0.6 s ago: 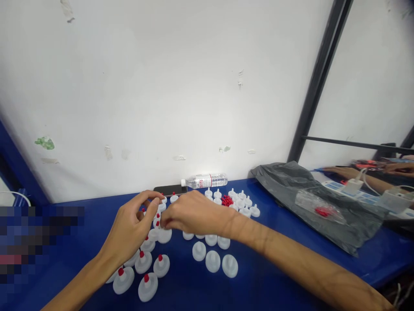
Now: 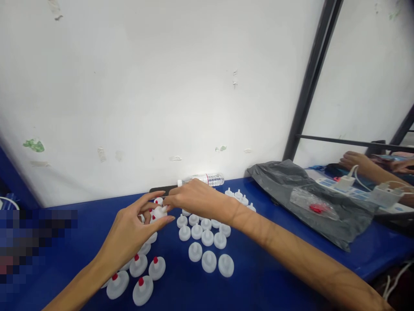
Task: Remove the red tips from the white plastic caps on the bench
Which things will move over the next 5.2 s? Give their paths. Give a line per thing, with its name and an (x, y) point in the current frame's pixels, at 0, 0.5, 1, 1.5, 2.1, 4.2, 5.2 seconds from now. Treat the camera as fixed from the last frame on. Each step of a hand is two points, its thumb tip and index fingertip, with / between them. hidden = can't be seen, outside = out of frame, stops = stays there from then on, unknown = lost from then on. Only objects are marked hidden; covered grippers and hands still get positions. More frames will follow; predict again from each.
white plastic cap: (159, 213) (153, 216) (159, 211) (164, 214) (173, 231) (182, 248) (182, 248)
left hand: (171, 212)/(162, 196) (165, 214)/(153, 215) (167, 214)/(164, 208) (170, 218)/(166, 203) (160, 212)/(163, 201) (164, 217)/(165, 210) (168, 220)/(169, 203)
right hand: (174, 203)/(169, 207) (186, 186)/(177, 193) (222, 192)/(222, 191) (207, 185)/(214, 186) (174, 227)/(191, 233) unknown

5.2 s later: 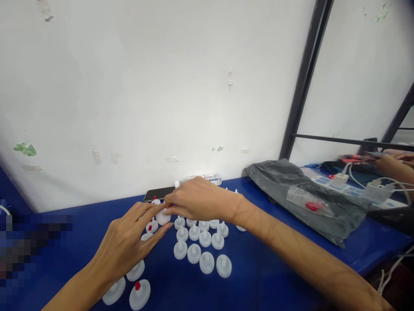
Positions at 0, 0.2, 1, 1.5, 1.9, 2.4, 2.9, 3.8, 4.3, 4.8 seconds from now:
white plastic cap: (163, 216) (179, 184) hidden hidden hidden hidden hidden hidden hidden hidden
white plastic cap: (167, 202) (167, 202) (167, 202) (163, 204) (145, 211) (147, 221) (129, 236) (143, 211) (155, 202) hidden
left hand: (165, 223)/(165, 205) (155, 216)/(151, 195) (149, 215)/(147, 203) (148, 211)/(153, 198) (157, 210)/(155, 202) (165, 217)/(163, 222) (147, 215)/(140, 246) (156, 208)/(156, 209) (158, 208)/(156, 198) (142, 205)/(150, 201)
right hand: (166, 210)/(175, 208) (184, 183)/(186, 186) (193, 186)/(186, 186) (164, 197)/(166, 198) (151, 200)/(156, 203) (157, 217)/(172, 221) (150, 221)/(159, 231) (208, 188)/(211, 188) (166, 198)/(173, 199) (179, 196)/(187, 190)

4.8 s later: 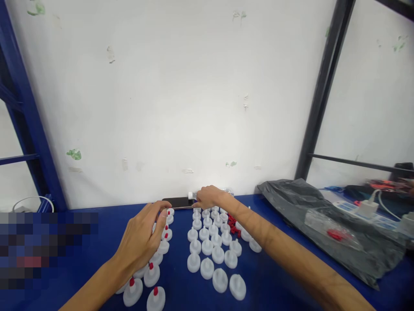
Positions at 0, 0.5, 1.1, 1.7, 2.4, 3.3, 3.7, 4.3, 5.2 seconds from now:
white plastic cap: hidden hidden (173, 225) (171, 225) (160, 218) (178, 229) (186, 213) (187, 227) (187, 227)
left hand: (165, 211)/(170, 208) (159, 208)/(166, 206) (181, 225)/(179, 225) (181, 230)/(171, 239) (166, 211)/(152, 239) (184, 233)/(179, 225) (168, 220)/(171, 222) (171, 225)/(166, 238) (180, 217)/(177, 207)
right hand: (193, 207)/(201, 202) (162, 210)/(171, 205) (176, 213)/(190, 224) (171, 219)/(188, 230) (215, 169)/(224, 185) (182, 227)/(190, 226) (189, 211)/(194, 211) (185, 218)/(190, 216) (176, 226)/(172, 208)

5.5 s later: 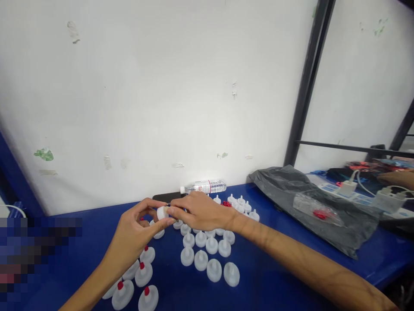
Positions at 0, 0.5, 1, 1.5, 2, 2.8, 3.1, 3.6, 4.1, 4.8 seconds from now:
white plastic cap: (162, 213) (164, 222) (176, 232) (177, 238) stops
white plastic cap: hidden hidden hidden (160, 231) (167, 220) (169, 231) (167, 240) (163, 225) (164, 234) (164, 234)
white plastic cap: hidden hidden hidden hidden hidden hidden hidden hidden (157, 223) (164, 217)
left hand: (172, 216)/(162, 209) (174, 219)/(168, 222) (176, 229)/(175, 235) (160, 220)/(162, 217) (166, 212)/(164, 217) (181, 231)/(173, 221) (179, 230)/(168, 245) (168, 221)/(168, 223) (159, 216)/(162, 213) (162, 214)/(162, 213)
right hand: (168, 211)/(178, 219) (204, 166)/(207, 178) (220, 206)/(225, 203) (217, 197)/(217, 195) (192, 202)/(193, 201) (172, 227)/(183, 234) (177, 212)/(190, 217) (222, 207)/(224, 203) (216, 200)/(218, 195) (198, 203)/(201, 202)

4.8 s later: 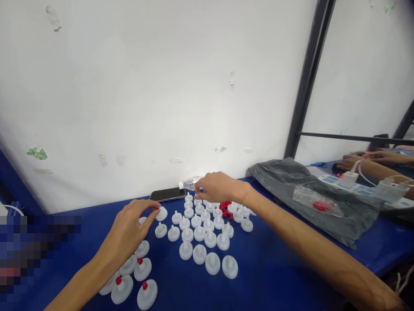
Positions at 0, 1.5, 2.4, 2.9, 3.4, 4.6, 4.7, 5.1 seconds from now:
white plastic cap: (161, 213) (166, 209) (158, 215) (152, 210) (159, 218) (159, 222) stops
white plastic cap: (160, 210) (160, 210) (160, 210) (160, 210) (160, 210) (160, 210) (160, 210) (152, 207)
left hand: (159, 210)/(159, 209) (168, 214)/(167, 197) (168, 212)/(166, 215) (160, 207)/(159, 207) (160, 212)/(162, 214) (147, 200)/(150, 202) (145, 200)/(149, 202) (156, 201)/(156, 195)
right hand: (196, 198)/(199, 197) (174, 199)/(172, 197) (179, 186)/(184, 192) (216, 199)/(216, 194) (216, 195)/(217, 189) (162, 199)/(177, 199) (151, 206)/(166, 201) (152, 201)/(155, 204)

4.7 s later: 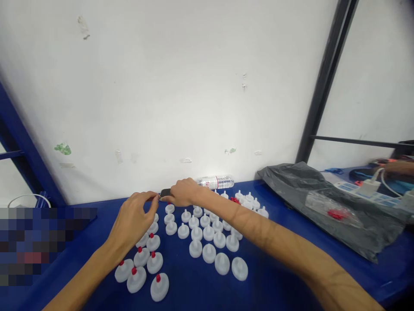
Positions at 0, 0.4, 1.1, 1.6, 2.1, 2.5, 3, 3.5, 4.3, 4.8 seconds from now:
white plastic cap: (169, 209) (164, 204) (185, 221) (161, 199) (168, 205) (174, 213) (178, 215) (179, 218) (178, 222) (178, 222)
left hand: (158, 197)/(161, 199) (168, 199)/(168, 192) (194, 224)/(179, 243) (169, 199)/(168, 200) (176, 208)/(175, 199) (178, 212)/(179, 210) (177, 213)/(180, 214) (177, 214)/(181, 216) (165, 205)/(168, 204) (160, 210)/(154, 216)
right hand: (163, 203)/(176, 200) (164, 198)/(166, 201) (186, 217)/(195, 220) (229, 185)/(230, 190) (227, 199)/(230, 200) (222, 189)/(225, 193) (219, 193)/(223, 197) stops

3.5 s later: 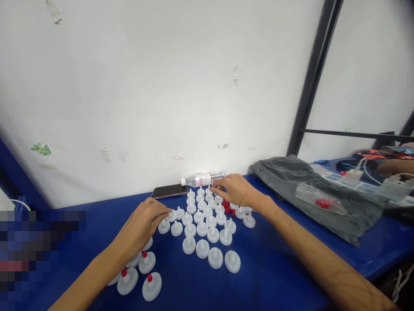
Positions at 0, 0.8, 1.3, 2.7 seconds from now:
left hand: (169, 212)/(173, 213) (156, 204)/(159, 202) (152, 209)/(146, 215) (190, 226)/(177, 227)
right hand: (211, 189)/(216, 193) (211, 189)/(216, 194) (210, 191)/(215, 194) (190, 224)/(192, 226)

